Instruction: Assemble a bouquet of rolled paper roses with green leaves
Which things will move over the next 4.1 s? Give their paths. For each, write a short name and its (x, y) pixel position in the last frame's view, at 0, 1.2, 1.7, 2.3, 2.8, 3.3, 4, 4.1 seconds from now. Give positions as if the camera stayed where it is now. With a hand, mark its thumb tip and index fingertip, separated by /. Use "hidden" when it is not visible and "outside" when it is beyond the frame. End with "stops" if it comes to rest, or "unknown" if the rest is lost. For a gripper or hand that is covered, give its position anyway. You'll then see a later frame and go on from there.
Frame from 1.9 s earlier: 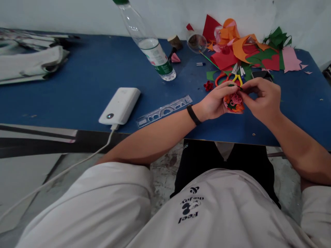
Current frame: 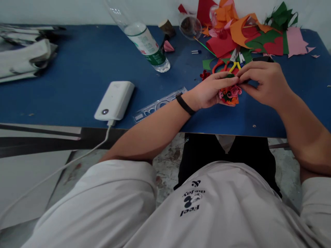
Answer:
bouquet of rolled paper roses: (229, 94) (229, 81) (227, 73) (229, 69) (231, 69) (234, 64) stops
green paper leaf cluster: (231, 76) (234, 69) (229, 68) (231, 63) (229, 61) (229, 51) hidden hidden
left hand: (241, 77)/(236, 79) (237, 75)/(232, 69) (238, 87)/(224, 66) (233, 83)/(228, 56) (231, 84)/(228, 60) (230, 65)/(227, 54) (227, 61)/(221, 57) (225, 60)/(224, 49)
right hand: (231, 90)/(237, 89) (243, 73)/(241, 75) (234, 94)/(232, 64) (232, 93)/(233, 68) (230, 88)/(233, 68) (233, 87)/(235, 61) (243, 71)/(249, 42) (236, 83)/(243, 45)

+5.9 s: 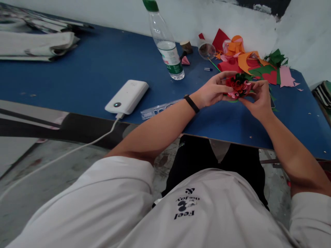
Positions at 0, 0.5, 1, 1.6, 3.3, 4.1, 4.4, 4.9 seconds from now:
green paper leaf cluster: (240, 79) (243, 85) (242, 87) (243, 88) (241, 88) (243, 90) stops
right hand: (238, 103)/(251, 90) (237, 101)/(245, 85) (238, 99)/(243, 86) (235, 99)/(244, 87) (239, 97)/(243, 86) (244, 91)/(245, 87) (246, 90)/(246, 88) (247, 87)/(247, 87)

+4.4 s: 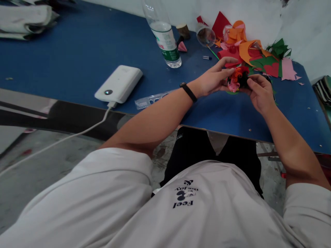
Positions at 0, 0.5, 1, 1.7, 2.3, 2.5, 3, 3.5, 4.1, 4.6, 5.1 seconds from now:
left hand: (235, 70)/(238, 64) (237, 73)/(238, 68) (236, 83)/(240, 63) (234, 87)/(241, 64) (233, 84)/(241, 63) (235, 88)/(242, 65) (235, 86)/(242, 64) (235, 99)/(244, 66) (232, 102)/(244, 68) (234, 98)/(245, 68) (233, 99)/(242, 67)
right hand: (247, 81)/(247, 80) (249, 78)/(248, 79) (251, 78)/(249, 77) (247, 81)/(248, 77) (248, 80)/(248, 77) (247, 81)/(247, 77) (246, 81)/(246, 78) (238, 89)/(242, 81) (238, 93)/(241, 82) stops

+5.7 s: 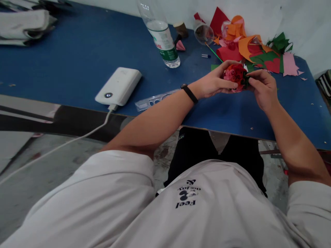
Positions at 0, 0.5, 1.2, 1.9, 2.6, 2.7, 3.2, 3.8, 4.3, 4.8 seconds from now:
bouquet of rolled paper roses: (235, 76) (235, 78) (232, 77) (232, 82) (230, 90) (230, 92) (228, 101) (229, 88) (232, 81) (231, 78)
green paper leaf cluster: (246, 80) (245, 81) (244, 79) (245, 84) (240, 97) (238, 98) (231, 113) (235, 98) (259, 80) (242, 96)
left hand: (238, 87)/(240, 65) (237, 85)/(235, 72) (237, 88)/(232, 73) (237, 88)/(236, 73) (233, 94)/(238, 83) (231, 95)/(238, 83) (228, 107)/(242, 98) (230, 88)/(239, 79) (236, 78)/(238, 78) (233, 77)/(237, 66)
right hand: (247, 78)/(246, 78) (246, 76)/(247, 81) (239, 85)/(243, 79) (249, 78)/(246, 76) (239, 100)/(239, 88) (237, 103)/(237, 91) (234, 108)/(232, 109) (239, 93)/(236, 92) (257, 76)/(263, 72) (247, 96)/(240, 94)

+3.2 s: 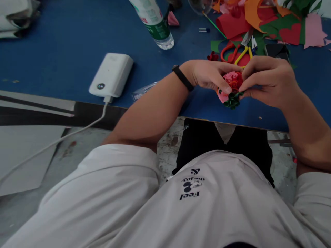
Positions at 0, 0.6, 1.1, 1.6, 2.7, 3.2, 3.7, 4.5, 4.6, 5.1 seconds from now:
bouquet of rolled paper roses: (231, 85) (232, 69) (235, 58) (234, 54) (238, 62) (240, 55) (242, 53) (251, 53) (253, 50) (249, 49)
green paper leaf cluster: (233, 100) (240, 82) (273, 55) (249, 79) (243, 84) stops
left hand: (231, 93)/(248, 82) (233, 69)/(245, 56) (241, 54)/(243, 53) (237, 52)/(242, 37) (245, 37)/(244, 57) (242, 56)/(247, 47) (241, 44)/(249, 38) (245, 49)/(250, 39) (244, 59)/(250, 39) (244, 58)/(249, 31)
right hand: (237, 93)/(235, 95) (244, 73)/(241, 72) (269, 47)/(278, 41) (255, 79)/(247, 77) (237, 79)/(240, 64) (242, 69)/(245, 61) (249, 65)/(245, 56) (256, 58)/(256, 56) (256, 57)/(257, 56) (257, 60)/(258, 57)

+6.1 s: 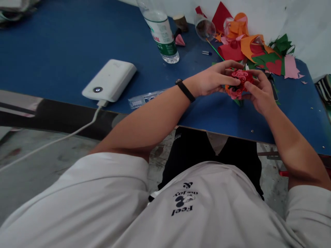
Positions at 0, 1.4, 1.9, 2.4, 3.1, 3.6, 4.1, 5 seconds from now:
bouquet of rolled paper roses: (239, 83) (234, 77) (235, 80) (235, 82) (234, 80) (233, 83) (238, 62) (241, 64)
left hand: (242, 81)/(243, 70) (226, 70)/(240, 61) (237, 83)/(242, 67) (239, 78)/(243, 69) (238, 68)/(240, 66) (236, 70)/(238, 68) (229, 72)/(237, 42) (235, 74)/(239, 46)
right hand: (244, 86)/(245, 73) (235, 97)/(247, 66) (236, 97)/(244, 73) (240, 91)/(241, 85) (236, 93)/(243, 85) (236, 95)/(244, 71) (234, 81)/(244, 52) (247, 76)/(253, 55)

